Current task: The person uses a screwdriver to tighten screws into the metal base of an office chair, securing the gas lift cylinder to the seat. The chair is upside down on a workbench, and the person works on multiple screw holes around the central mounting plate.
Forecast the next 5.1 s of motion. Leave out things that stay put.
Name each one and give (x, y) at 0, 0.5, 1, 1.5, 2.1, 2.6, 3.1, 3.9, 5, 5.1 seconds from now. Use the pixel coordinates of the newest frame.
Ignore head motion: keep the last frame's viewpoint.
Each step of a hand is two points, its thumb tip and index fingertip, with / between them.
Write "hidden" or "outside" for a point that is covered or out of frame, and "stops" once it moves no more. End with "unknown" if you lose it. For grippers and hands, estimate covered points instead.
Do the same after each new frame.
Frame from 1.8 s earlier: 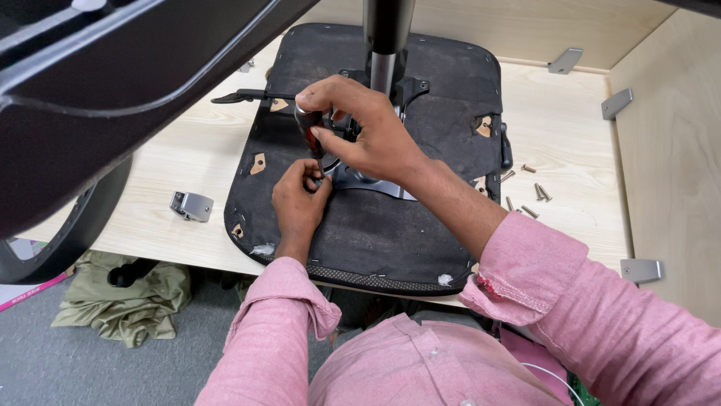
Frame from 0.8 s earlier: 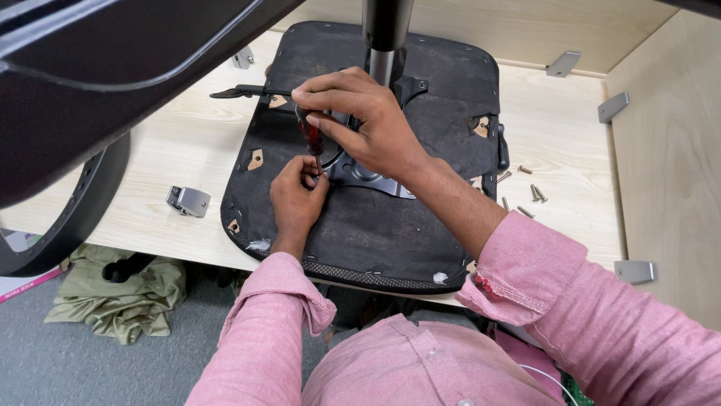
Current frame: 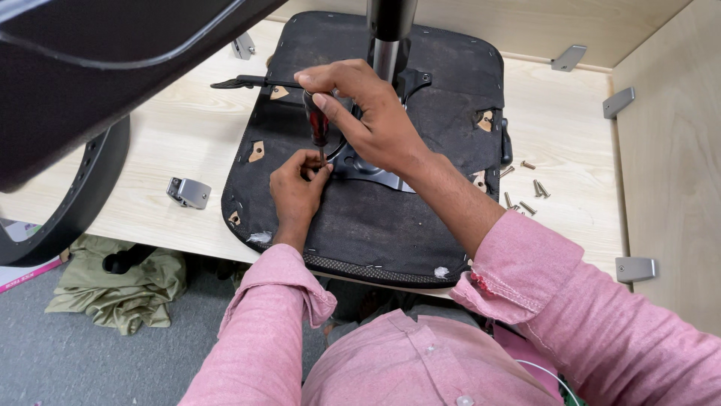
right hand: (316, 101)/(302, 85) (317, 99)/(303, 82) (312, 107)/(300, 89) (301, 98)/(289, 79) (299, 96)/(295, 73) (299, 99)/(304, 75) (302, 100)/(290, 78) (318, 112)/(300, 66) (285, 119)/(292, 89) (282, 121)/(292, 92)

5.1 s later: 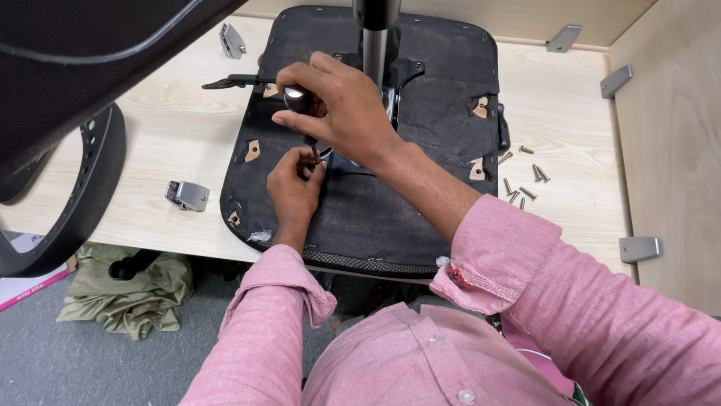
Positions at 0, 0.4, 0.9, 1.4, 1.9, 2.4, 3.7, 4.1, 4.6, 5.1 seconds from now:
red and black screwdriver: (306, 127) (310, 130) (309, 130) (312, 129) (312, 131) (309, 137) (323, 125) (314, 127) (304, 129) (302, 120)
left hand: (324, 165)/(316, 158) (327, 163)/(317, 158) (324, 165)/(317, 154) (320, 167)/(309, 146) (298, 168)/(302, 142) (300, 172)/(303, 143) (320, 171)/(314, 152) (324, 166)/(315, 159) (328, 132)/(290, 98) (325, 114)/(280, 81)
right hand: (276, 120)/(284, 90) (300, 106)/(286, 67) (297, 109)/(279, 78) (303, 109)/(284, 80) (300, 112)/(284, 86) (293, 119)/(273, 98) (328, 100)/(306, 71) (299, 110)/(291, 76) (284, 123)/(289, 89) (319, 132)/(319, 111)

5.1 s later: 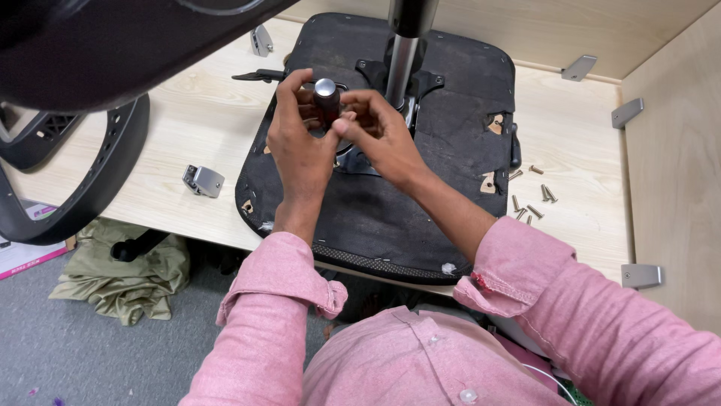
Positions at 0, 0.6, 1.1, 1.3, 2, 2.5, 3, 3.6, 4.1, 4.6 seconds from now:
red and black screwdriver: (328, 115) (353, 119) (340, 116) (336, 114) (333, 108) (340, 107) (332, 107) (340, 110) (336, 115) (349, 105)
left hand: (350, 111)/(312, 74) (364, 121)/(358, 77) (371, 94)/(344, 81) (369, 86)/(340, 86) (358, 84)/(341, 67) (355, 90)/(348, 68) (339, 81)/(344, 65) (359, 52)/(345, 95) (354, 64)/(342, 99) (360, 53)/(371, 88)
right hand: (343, 128)/(344, 108) (331, 169)/(335, 149) (331, 156)/(344, 152) (331, 161)/(344, 155) (337, 163)/(351, 162) (338, 166)/(349, 163) (339, 166)/(347, 162) (337, 168)/(350, 164) (336, 167)/(345, 157) (341, 163)/(349, 152)

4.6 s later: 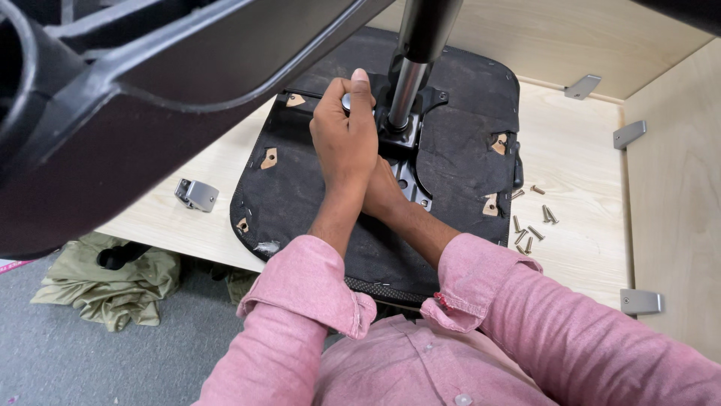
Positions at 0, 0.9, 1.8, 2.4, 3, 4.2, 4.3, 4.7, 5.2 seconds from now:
red and black screwdriver: (348, 124) (336, 139) (339, 125) (335, 141) (326, 141) (330, 138) (331, 138) (325, 145) (341, 152)
left hand: (361, 74)/(371, 108) (355, 81)/(338, 119) (361, 125)/(366, 118) (334, 178)/(325, 170) (332, 178)/(324, 165) stops
right hand: (337, 178)/(345, 167) (332, 183)/(343, 177) (351, 115)/(367, 52) (326, 117)/(317, 95) (308, 121)/(299, 95) (318, 113)/(313, 88) (328, 119)/(317, 78) (317, 132)/(301, 96) (335, 138)/(336, 109)

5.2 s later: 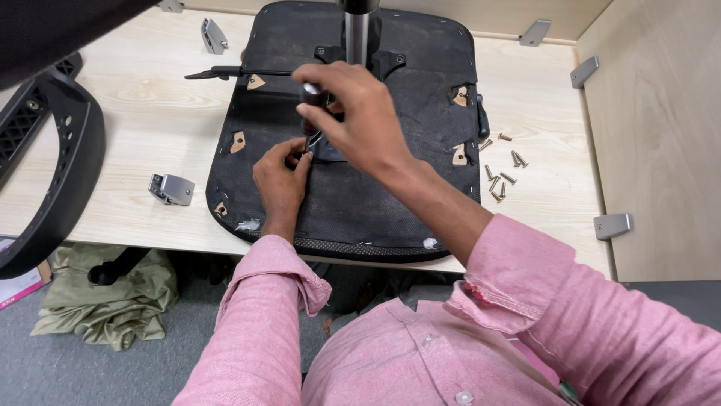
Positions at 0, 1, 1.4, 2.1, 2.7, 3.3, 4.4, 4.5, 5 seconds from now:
red and black screwdriver: (310, 121) (561, 131) (536, 154) (531, 151) (574, 111) (547, 61) (511, 40) (519, 36) (504, 32)
silver screw: hidden (520, 172) (520, 172) (515, 187) (519, 124) (506, 88) (520, 44) (524, 37) (516, 29)
black star-shaped chair base: (45, 25) (45, 25) (45, 25) (45, 25) (45, 25) (45, 25) outside outside outside
left hand: (308, 157)/(303, 142) (305, 159)/(306, 148) (305, 161)/(307, 151) (304, 162)/(306, 152) (301, 159)/(297, 151) (465, 59)/(459, 59) outside outside outside
right hand: (302, 108)/(297, 77) (544, 177)/(544, 161) (507, 181)/(521, 183) (509, 185)/(518, 186) (511, 130)/(533, 136) (479, 101)/(505, 105) (463, 82)/(486, 86) (467, 80)/(491, 83) (459, 88)/(484, 83)

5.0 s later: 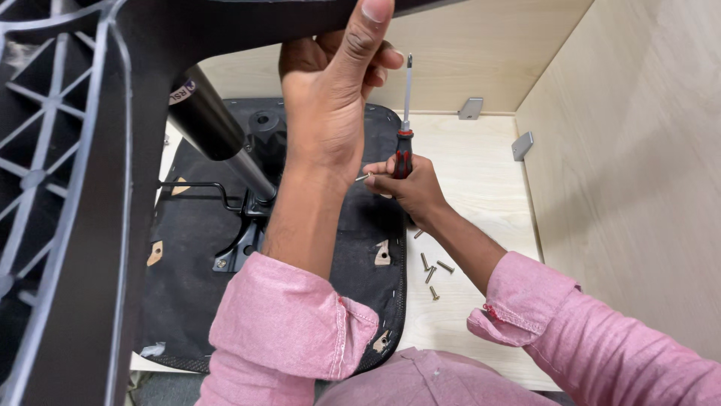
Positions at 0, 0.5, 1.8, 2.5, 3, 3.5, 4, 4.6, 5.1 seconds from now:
red and black screwdriver: (406, 131) (387, 122) (356, 175) stops
black star-shaped chair base: (113, 68) (135, 100) stops
left hand: (380, 14)/(372, 10) (353, 193)/(348, 164) (312, 134)/(315, 134) (308, 138)/(311, 137) (311, 142)/(313, 133) (314, 143)/(316, 143) (320, 150)/(315, 144) (322, 154)/(321, 139) (320, 141)/(321, 139)
right hand: (373, 180)/(394, 176) (353, 164)/(375, 164) (338, 213)/(351, 220) (342, 216)/(358, 221) stops

